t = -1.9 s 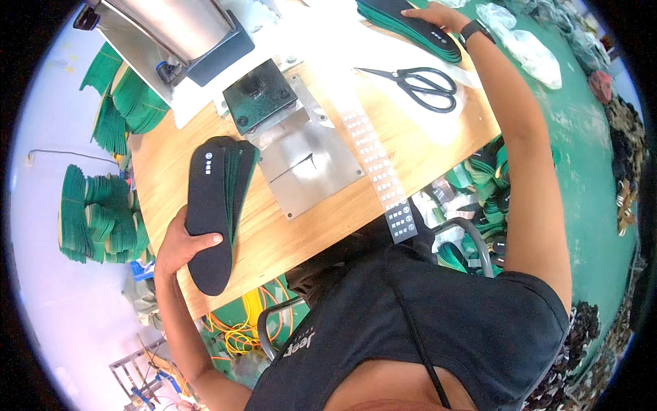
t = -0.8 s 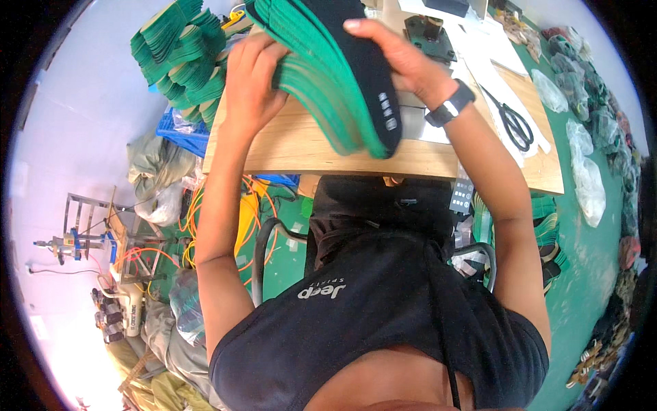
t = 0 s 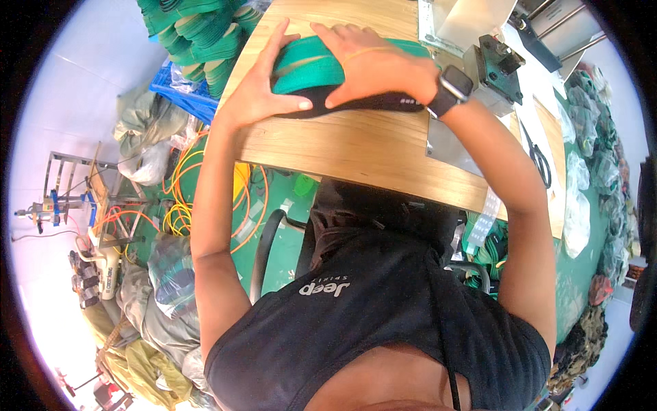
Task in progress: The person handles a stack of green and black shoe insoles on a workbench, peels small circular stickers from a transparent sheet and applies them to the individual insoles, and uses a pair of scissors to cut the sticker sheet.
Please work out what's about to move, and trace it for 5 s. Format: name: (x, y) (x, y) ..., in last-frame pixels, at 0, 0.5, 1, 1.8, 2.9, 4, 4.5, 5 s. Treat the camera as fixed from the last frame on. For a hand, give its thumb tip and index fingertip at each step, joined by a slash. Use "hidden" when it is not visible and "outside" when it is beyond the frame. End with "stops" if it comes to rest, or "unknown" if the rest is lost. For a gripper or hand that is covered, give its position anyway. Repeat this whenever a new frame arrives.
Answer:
stack of printed green and black insoles: (344, 78) (297, 167) (319, 292) (445, 319) (459, 179) (523, 177) (523, 124) (538, 137)
yellow rubber band: (370, 51) (378, 100) (380, 168) (436, 235) hidden (541, 242) (562, 204) (551, 210)
left hand: (312, 107)/(289, 21) (286, 52)/(304, 42) (422, 145)/(421, 143) (454, 221)/(452, 211) (462, 104)/(464, 106) (508, 197)/(502, 163) (545, 225)/(558, 159) (558, 222)/(570, 153)
right hand: (333, 95)/(318, 22) (346, 189)/(289, 116) (390, 328)/(288, 208) (434, 361)/(360, 273) (519, 234)/(568, 172) (562, 242)/(600, 209) (585, 196)/(613, 204) (540, 227)/(573, 204)

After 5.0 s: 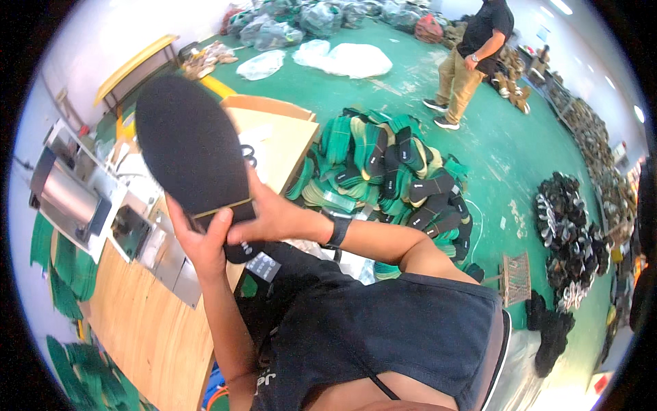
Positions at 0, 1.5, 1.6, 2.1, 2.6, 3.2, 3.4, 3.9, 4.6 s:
stack of printed green and black insoles: (200, 164) (160, 119) stops
stack of green and black insoles: hidden hidden hidden (39, 234) (47, 220) (51, 240) (48, 241) (136, 334) (161, 336)
banded bundle of green and black insoles: hidden hidden hidden hidden hidden hidden hidden (144, 353) (162, 364)
left hand: (224, 208)/(173, 174) (184, 350)/(166, 344) (179, 355)/(165, 347) (51, 295)/(42, 289) (33, 222)/(34, 229) (54, 243)/(39, 210) (48, 255)/(31, 224) (103, 375)/(78, 356) (142, 345)/(119, 348)
right hand: (227, 238)/(231, 154) (176, 80)/(171, 73) (195, 77)/(192, 77) (278, 126)/(276, 122) (280, 131)/(278, 136) (278, 145)/(277, 146) (275, 148)/(274, 147) (194, 284)/(176, 270) (167, 361)/(136, 323)

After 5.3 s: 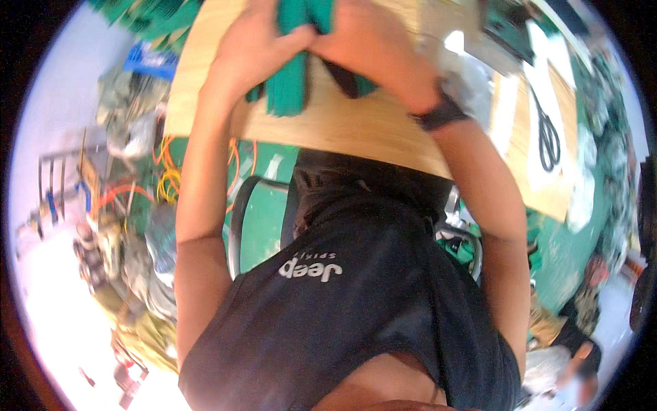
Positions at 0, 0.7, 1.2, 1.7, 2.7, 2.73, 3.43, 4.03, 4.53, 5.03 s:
stack of green and black insoles: (344, 51) (371, 68) (376, 69) (349, 60) (420, 81) (421, 82) (418, 76) (419, 51) (418, 49) (428, 44)
banded bundle of green and black insoles: (285, 62) outside stops
left hand: (301, 29)/outside (329, 81)/(394, 15) (331, 76)/(329, 19) (278, 60)/(273, 10) (326, 93)/(327, 17) (325, 92)/(328, 18) (331, 92)/(331, 10) (334, 63)/outside (329, 54)/outside (281, 45)/outside
right hand: (318, 28)/outside (402, 117)/(409, 92) (396, 105)/(428, 79) (392, 108)/(416, 78) (466, 140)/(491, 94) (466, 140)/(491, 94) (464, 137)/(494, 98) (471, 92)/(489, 71) (469, 81)/(486, 65) (502, 99)/(515, 83)

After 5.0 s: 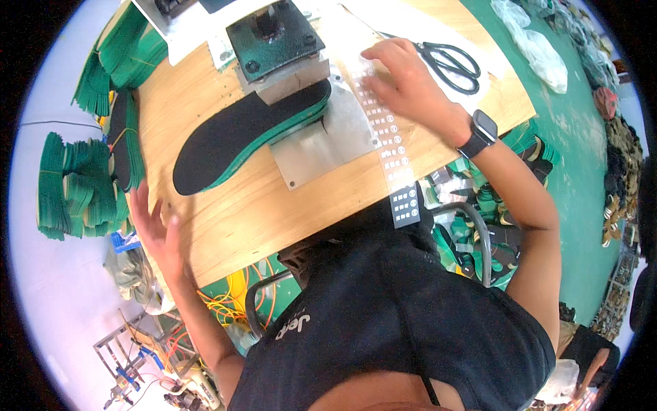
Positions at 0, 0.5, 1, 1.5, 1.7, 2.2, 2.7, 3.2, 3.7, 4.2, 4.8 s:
stack of green and black insoles: (249, 128) (249, 128) (249, 128) (249, 128) (247, 127) (257, 121) (260, 120) (255, 124) (252, 123) (250, 127) (256, 119)
transparent sticker sheet: (390, 144) (441, 181) (326, 210) (296, 189) (308, 172) (311, 146) (313, 141) (310, 146) (340, 142) (309, 149) (308, 155)
left hand: (179, 212)/(135, 185) (298, 167)/(310, 178) (316, 174)/(330, 163) (243, 150)/(261, 148) (226, 128)/(214, 102) (261, 137)/(244, 94) (258, 139)/(241, 97) (260, 138)/(243, 92) (227, 127)/(226, 116) (212, 130)/(214, 127) (266, 137)/(243, 86)
right hand: (366, 80)/(362, 54) (382, 93)/(377, 88) (349, 218)/(356, 192) (302, 184)/(308, 195) (314, 153)/(317, 174) (320, 105)/(313, 121) (320, 102)/(312, 121) (318, 106)/(313, 127) (361, 98)/(350, 110) (318, 109)/(316, 128) (317, 105)/(313, 124)

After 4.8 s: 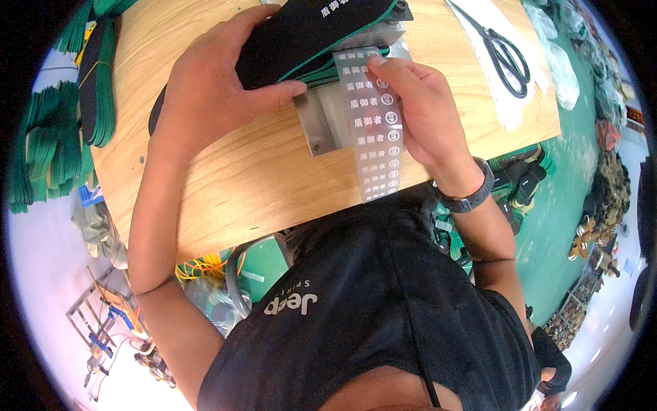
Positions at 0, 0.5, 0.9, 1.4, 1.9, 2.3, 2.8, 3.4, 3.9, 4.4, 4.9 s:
stack of green and black insoles: (282, 53) (280, 54) (270, 68) (275, 56) (275, 60) (275, 59) (267, 65) (278, 60) (263, 67) (269, 55) (272, 69)
transparent sticker sheet: (373, 121) (430, 113) (376, 111) (372, 121) (423, 114) (406, 106) (372, 112) (370, 124) (375, 114) (372, 123) (407, 119)
left hand: (295, 80)/(277, 7) (256, 59)/(257, 17) (218, 46)/(218, 40) (278, 59)/(266, 10) (290, 81)/(265, 6) (270, 50)/(264, 16) (213, 40)/(214, 26) (293, 80)/(278, 32) (201, 41)/(197, 21) (277, 69)/(262, 40) (256, 54)/(245, 41)
right hand: (377, 56)/(363, 77) (443, 58)/(428, 63) (373, 56)/(364, 79) (373, 64)/(363, 85) (440, 62)/(422, 65) (416, 44)/(403, 53) (370, 54)/(363, 78) (376, 61)/(366, 81) (373, 56)/(367, 72) (370, 61)/(366, 81) (420, 56)/(406, 66)

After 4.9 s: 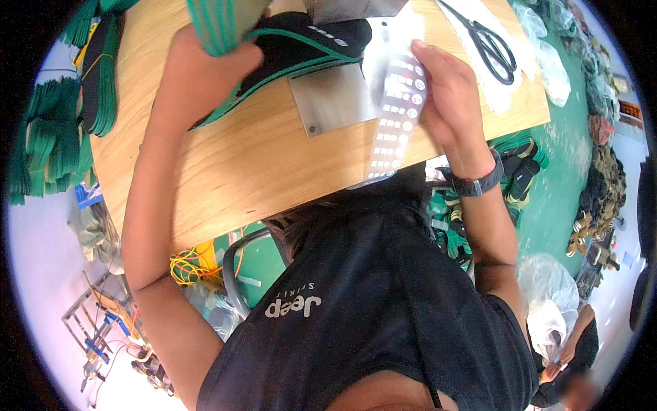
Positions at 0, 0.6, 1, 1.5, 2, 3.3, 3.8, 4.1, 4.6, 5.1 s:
stack of green and black insoles: (269, 57) (255, 61) (255, 62) (270, 44) (252, 62) (265, 57) (250, 65) (249, 63) (258, 51) (263, 62)
transparent sticker sheet: (398, 103) (360, 102) (364, 108) (370, 100) (359, 99) (383, 107) (357, 105) (359, 101) (359, 109) (390, 102)
left hand: (254, 43)/(244, 32) (192, 38)/(189, 21) (206, 38)/(202, 24) (284, 66)/(262, 10) (204, 41)/(199, 26) (267, 67)/(255, 33) (193, 37)/(182, 20) (190, 40)/(184, 26) (278, 56)/outside (253, 62)/(243, 11)
right hand: (407, 43)/(395, 54) (352, 46)/(352, 68) (352, 47)/(354, 70) (379, 51)/(374, 71) (351, 48)/(352, 71) (389, 44)/(380, 64) (353, 54)/(352, 76) (351, 52)/(353, 76) (354, 51)/(354, 77) (396, 41)/(387, 57)

